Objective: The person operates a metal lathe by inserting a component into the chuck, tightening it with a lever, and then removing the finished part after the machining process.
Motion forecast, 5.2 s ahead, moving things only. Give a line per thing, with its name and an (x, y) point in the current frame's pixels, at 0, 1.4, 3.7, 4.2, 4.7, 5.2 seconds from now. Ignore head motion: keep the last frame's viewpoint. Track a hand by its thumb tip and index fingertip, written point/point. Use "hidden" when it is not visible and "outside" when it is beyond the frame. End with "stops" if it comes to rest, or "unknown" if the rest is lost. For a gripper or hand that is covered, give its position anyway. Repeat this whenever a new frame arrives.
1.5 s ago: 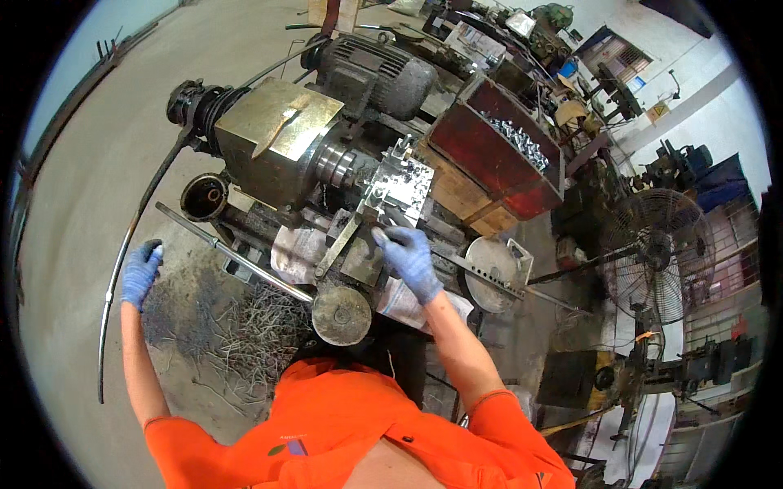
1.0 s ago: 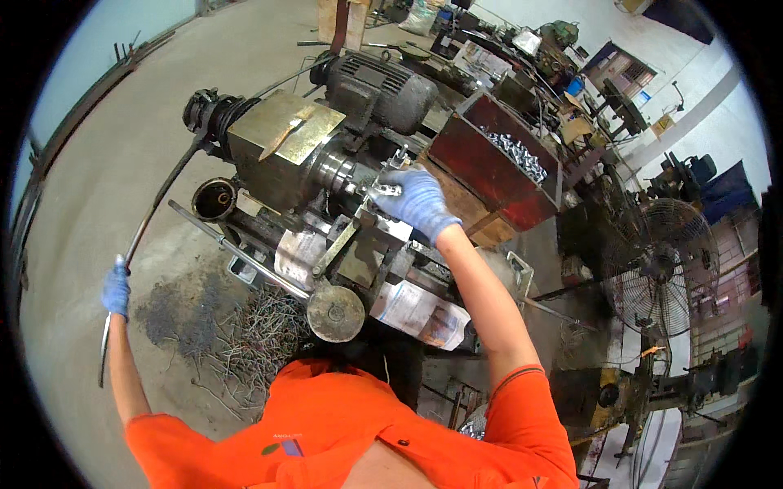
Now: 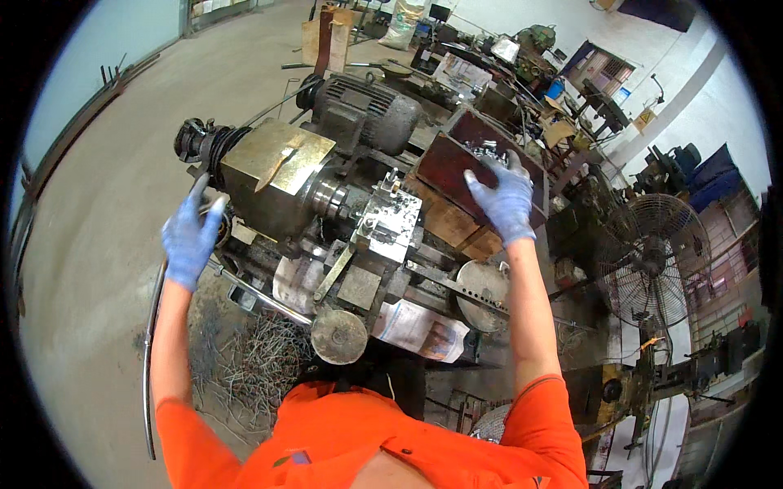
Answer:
small shiny metal part: hidden hidden (461, 327) (406, 296) (384, 273) (358, 211)
short steel cylinder: hidden (485, 367) hidden hidden (389, 307) hidden
left hand: (220, 206)/(205, 181) (270, 187)/(266, 170) (378, 279)/(371, 277) (409, 298)/(397, 304) (388, 271)/(383, 287) (233, 256)/(226, 246)
right hand: (466, 178)/(484, 164) (484, 364)/(491, 364) (449, 364)/(463, 343) (397, 343)/(403, 306) (374, 318)/(374, 292) (344, 244)/(361, 231)

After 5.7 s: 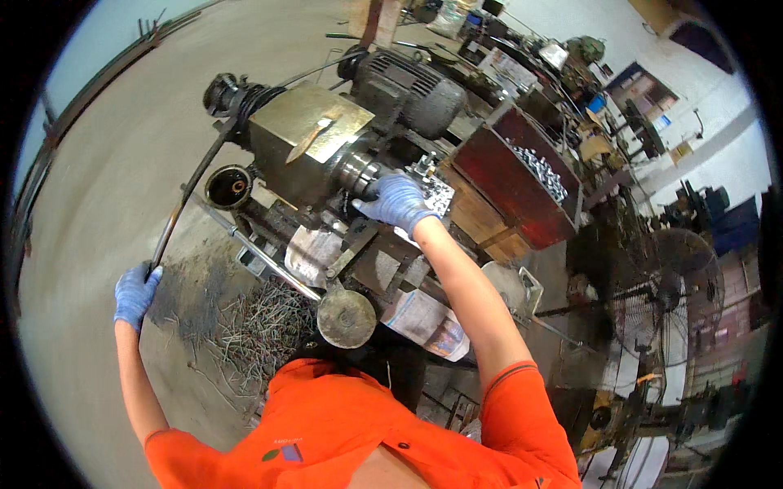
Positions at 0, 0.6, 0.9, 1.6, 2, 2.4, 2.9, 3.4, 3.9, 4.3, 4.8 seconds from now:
long curved chuck lever: (165, 238) (138, 199) (148, 194) (150, 206) stops
straight steel cross-slide lever: (251, 248) (251, 248) (251, 248) (251, 248) (249, 247) (240, 245) (240, 242) (238, 241) (236, 239) (234, 237) (227, 237)
steel carriage feed lever with disc: (557, 333) (557, 333) (553, 331) (545, 328) (550, 334) (527, 377) (514, 397) (511, 397) (508, 396) (504, 397) (502, 399)
lathe carriage with tool block: (431, 196) (431, 196) (431, 196) (431, 196) (419, 208) (413, 201) (406, 201) (406, 200) (405, 199) (401, 197) (395, 195)
short steel cylinder: hidden hidden (399, 193) (546, 334) hidden hidden hidden hidden hidden hidden hidden
left hand: (157, 269)/(150, 268) (116, 223)/(116, 220) (144, 215)/(141, 209) (224, 242)/(219, 240) (244, 202)/(236, 200) (254, 205)/(240, 207) (250, 200)/(241, 199) (249, 200)/(239, 200) (247, 200)/(238, 198) (246, 196)/(236, 194) (241, 197)/(232, 196)
right hand: (357, 205)/(380, 194) (356, 198)/(383, 197) (377, 194)/(395, 195) (539, 338)/(552, 329) (545, 351)/(565, 339) (523, 405)/(534, 406) (509, 442)/(515, 446) (504, 443)/(513, 448) (503, 441)/(509, 445) (501, 444)/(509, 449) (497, 445)/(505, 450)

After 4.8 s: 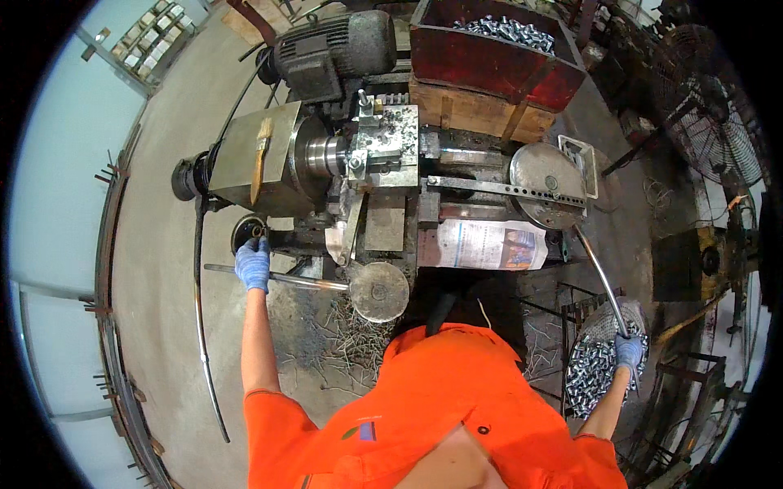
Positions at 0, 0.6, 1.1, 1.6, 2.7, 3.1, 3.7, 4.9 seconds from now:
steel carriage feed lever with disc: (606, 284) (604, 287) (603, 288) (601, 288) (597, 292) (597, 286) (622, 198) (618, 201)
left hand: (264, 239)/(258, 242) (264, 239)/(259, 244) (262, 239)/(257, 243) (262, 238)/(256, 241) (260, 240)/(255, 242) (259, 240)/(253, 244) (264, 241)/(264, 245) (297, 280)/(291, 280)
right hand: (618, 336)/(628, 338) (617, 339)/(626, 341) (615, 339)/(625, 343) (613, 342)/(622, 345) (607, 347)/(617, 348) (600, 322)/(612, 323) (622, 202)/(638, 196) (388, 140)/(412, 145)

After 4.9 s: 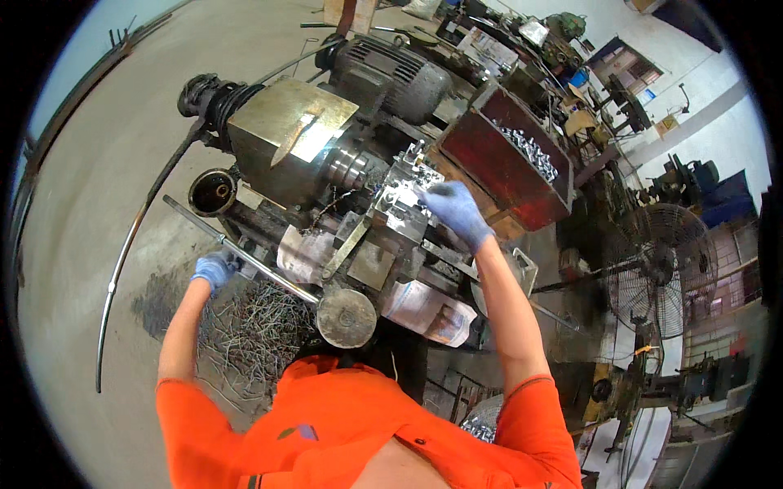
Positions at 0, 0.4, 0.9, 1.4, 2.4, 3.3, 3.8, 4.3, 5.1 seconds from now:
long curved chuck lever: (132, 232) (132, 232) (132, 232) (132, 232) (132, 232) (150, 248) (144, 251) stops
small shiny metal part: (372, 181) (372, 181) (372, 181) (372, 181) (372, 181) (343, 171) (513, 134) hidden hidden
short steel cylinder: (422, 193) (391, 192) hidden hidden (372, 176) hidden hidden hidden (454, 330)
left hand: (236, 262)/(228, 259) (242, 231)/(240, 220) (312, 223)/(310, 207) (287, 253)/(281, 244) (112, 249)/(108, 251) (150, 276)/(141, 290) (210, 176)/(194, 152) (269, 147)/(265, 132) (276, 161)/(273, 139)
right hand: (418, 193)/(427, 206) (383, 189)/(400, 192) (357, 175)/(378, 181) (302, 336)/(318, 299) (363, 184)/(377, 171) (323, 186)/(354, 181) (483, 148)/(503, 136) (469, 291)/(479, 282) (440, 329)/(447, 317)

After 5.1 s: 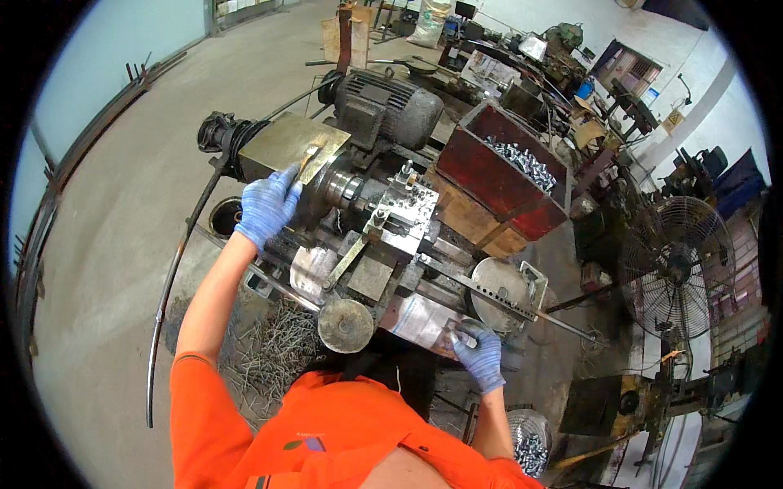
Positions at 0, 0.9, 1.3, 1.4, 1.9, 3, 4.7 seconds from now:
wooden-handled brush: (306, 159) (359, 209) (343, 204) (349, 204) (337, 213) hidden (278, 157)
small shiny metal part: hidden hidden hidden hidden hidden (521, 425) (406, 284)
short steel cylinder: (466, 340) (467, 350) (467, 350) (466, 350) (467, 354) hidden (407, 312)
left hand: (296, 185)/(293, 167) (347, 224)/(351, 212) (326, 218)/(328, 206) (334, 216)/(337, 204) (318, 218)/(323, 205) (272, 259)/(268, 267) (406, 288)/(396, 288)
right hand: (452, 339)/(460, 328) (456, 349)/(462, 341) (460, 349)/(463, 341) (459, 349)/(462, 341) (459, 354)/(466, 348) (514, 419)/(514, 427) (386, 318)/(398, 298)

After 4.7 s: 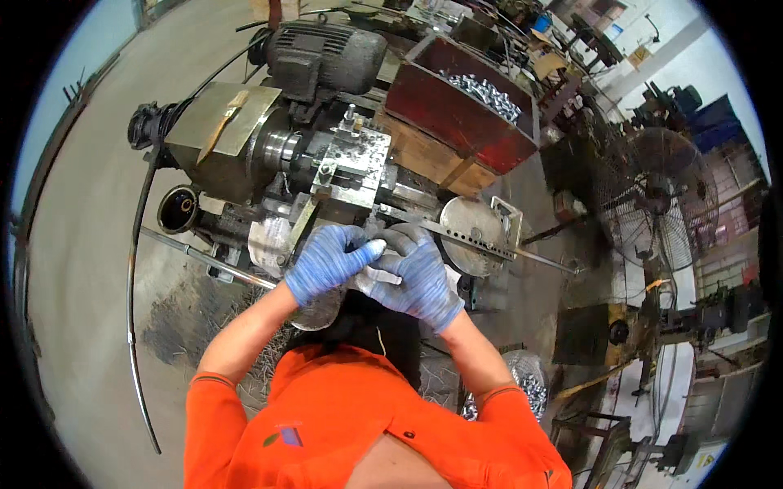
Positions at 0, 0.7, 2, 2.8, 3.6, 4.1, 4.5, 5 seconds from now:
long curved chuck lever: (132, 251) (129, 281) (106, 273) (102, 266) stops
steel carriage feed lever with disc: (544, 262) (544, 262) (544, 262) (544, 262) (544, 262) (536, 260) (527, 307) (521, 329)
small shiny metal part: (377, 244) (306, 162) (304, 157) (305, 160) (305, 160) (305, 160) hidden hidden
short steel cylinder: (383, 276) hidden hidden (400, 178) (510, 268) hidden hidden hidden
left hand: (378, 249)/(367, 249) (129, 300)/(125, 302) (106, 295)/(105, 294) (108, 287)/(104, 291) (203, 264)/(199, 260) (167, 235)/(163, 229) (200, 226)/(190, 232) (197, 220)/(188, 224)
right hand: (360, 286)/(371, 262) (290, 187)/(318, 166) (284, 182)/(311, 167) (392, 176)/(408, 175) (508, 267)/(511, 267) (526, 268)/(543, 258) (527, 319)/(536, 319) (531, 380)/(543, 386)

